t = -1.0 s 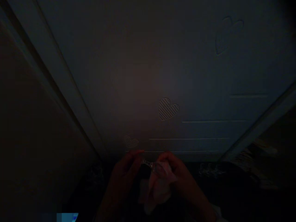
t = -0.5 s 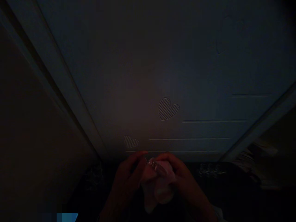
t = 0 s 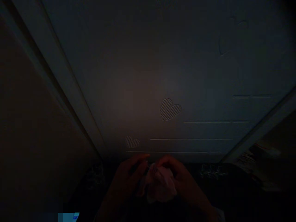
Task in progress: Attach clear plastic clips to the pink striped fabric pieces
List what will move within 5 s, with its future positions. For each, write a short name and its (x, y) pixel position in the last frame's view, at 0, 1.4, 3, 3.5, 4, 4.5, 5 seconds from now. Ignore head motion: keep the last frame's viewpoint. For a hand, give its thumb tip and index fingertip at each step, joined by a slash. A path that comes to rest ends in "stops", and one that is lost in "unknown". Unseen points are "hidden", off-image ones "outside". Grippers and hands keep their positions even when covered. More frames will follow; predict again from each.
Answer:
pink and white striped cloth: (160, 183) (166, 175) hidden (167, 158) (157, 165) (149, 169) hidden
small clear plastic piece with a round rim: (151, 167) (155, 161) (164, 156) (162, 158) (159, 156) (152, 164) (149, 167)
left hand: (144, 162)/(148, 157) (149, 166)/(149, 157) (162, 166)/(163, 158) (161, 171)/(164, 154) (158, 170)/(154, 154) (153, 167)/(152, 160) (153, 170)/(152, 162)
right hand: (156, 177)/(155, 170) (165, 154)/(165, 160) unknown

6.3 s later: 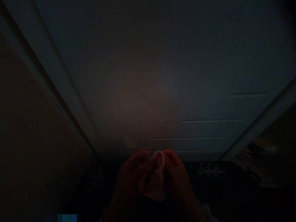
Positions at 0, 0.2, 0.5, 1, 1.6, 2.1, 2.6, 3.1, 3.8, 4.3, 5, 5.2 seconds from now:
pink and white striped cloth: (154, 177) (154, 174) (149, 179) (150, 179) (156, 176) (153, 181) (155, 169) (154, 171) (149, 177) (148, 183) (151, 184) (151, 184)
small clear plastic piece with a round rim: (143, 160) (144, 161) (144, 161) (146, 160) (153, 152) (148, 153) (150, 153) (147, 158) (136, 149) (147, 152) (157, 157) (159, 158)
left hand: (147, 162)/(149, 158) (150, 159)/(150, 155) (149, 164)/(149, 155) (152, 161)/(152, 154) (152, 163)/(149, 155) (147, 156)/(142, 156) (154, 162)/(151, 150) (154, 163)/(151, 155) (143, 148)/(143, 153) (149, 153)/(150, 161) (163, 173)/(158, 173) (163, 173)/(161, 172)
right hand: (159, 154)/(159, 158) (157, 156)/(154, 161) (149, 163)/(152, 163) (146, 166)/(145, 161) (154, 157)/(155, 157) (155, 157)/(148, 157) (153, 159)/(152, 161) (155, 159)/(155, 161) (158, 155)/(158, 161) (159, 155)/(158, 155) (159, 159)/(160, 161) (161, 158)/(161, 160)

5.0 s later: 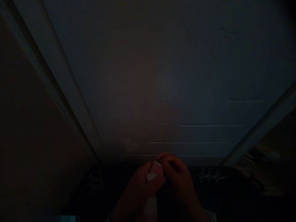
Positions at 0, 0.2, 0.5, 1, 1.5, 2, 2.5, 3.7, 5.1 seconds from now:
pink and white striped cloth: (152, 188) (152, 188) (153, 188) (151, 196) (148, 198) (150, 191) (149, 195) (152, 191) (153, 204)
small clear plastic piece with a round rim: (159, 161) (160, 162) (164, 162) (160, 161) (158, 165) (167, 161) (162, 163) (166, 160) (161, 158)
left hand: (164, 177)/(159, 177) (164, 177)/(162, 176) (165, 174)/(162, 176) (160, 163)/(162, 162) (155, 162)/(157, 159) (161, 163)/(163, 171) (153, 157)/(157, 166) (166, 175)/(166, 173) (163, 171)/(161, 170)
right hand: (160, 163)/(161, 165) (162, 161)/(163, 164) (165, 162)/(166, 165) (162, 166)/(159, 168) (155, 172)/(161, 160) (164, 160)/(168, 154) (156, 170)/(164, 159) (163, 154)/(161, 153) (168, 156)/(163, 150)

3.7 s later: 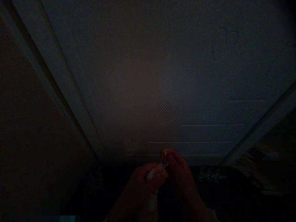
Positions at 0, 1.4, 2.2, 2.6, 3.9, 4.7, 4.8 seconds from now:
pink and white striped cloth: (152, 191) (152, 204) outside (182, 180) (158, 170) (158, 177) (158, 181)
small clear plastic piece with a round rim: (165, 160) (161, 158) (157, 169) (161, 178) (165, 192) (156, 186) (156, 188)
left hand: (165, 175)/(165, 173) (162, 171)/(160, 170) (159, 185)/(159, 175) (165, 190)/(164, 185) (162, 209)/(163, 202) (153, 193)/(151, 183) (152, 192)/(147, 179)
right hand: (163, 154)/(161, 153) (167, 156)/(162, 150) (160, 172)/(158, 174) (195, 173)/(186, 173) (181, 180)/(168, 177) (173, 183)/(163, 164) (169, 186)/(161, 164)

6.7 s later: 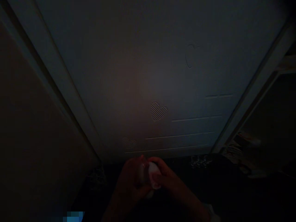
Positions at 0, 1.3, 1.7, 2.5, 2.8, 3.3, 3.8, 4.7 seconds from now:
pink and white striped cloth: (150, 177) (156, 184) (153, 170) (155, 166) (182, 172) (154, 184) (158, 182) (159, 179)
small clear plastic piece with a round rim: (144, 166) (150, 178) (145, 175) (137, 173) (139, 172) (144, 175) (146, 182) (142, 179)
left hand: (150, 181)/(143, 159) (155, 178)/(145, 164) (139, 169)/(143, 168) (131, 169)/(133, 165) (132, 167)/(136, 165) (141, 170)/(144, 170) (144, 173)/(146, 174) (140, 171)/(140, 170)
right hand: (151, 174)/(146, 163) (158, 167)/(158, 164) (155, 175)/(154, 171) (163, 163)/(163, 161) (179, 158)/(178, 154) (150, 178)/(149, 175) (145, 185)/(144, 178) (150, 179)/(150, 173)

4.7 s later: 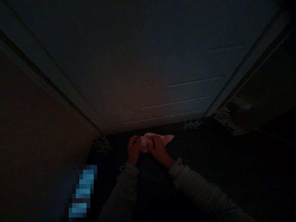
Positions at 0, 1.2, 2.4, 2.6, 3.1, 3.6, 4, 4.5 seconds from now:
left hand: (138, 136)/(138, 136) (145, 139)/(145, 139) (143, 139)/(144, 139) (143, 138)/(144, 138) (146, 139)/(146, 138) (141, 137)/(141, 137) (139, 136)/(139, 134) (138, 135)/(140, 135)
right hand: (147, 141)/(147, 137) (146, 144)/(146, 140) (145, 143)/(146, 140) (145, 144)/(145, 140) (146, 143)/(146, 138) (144, 144)/(145, 139) (143, 147)/(142, 142) (142, 151)/(140, 147)

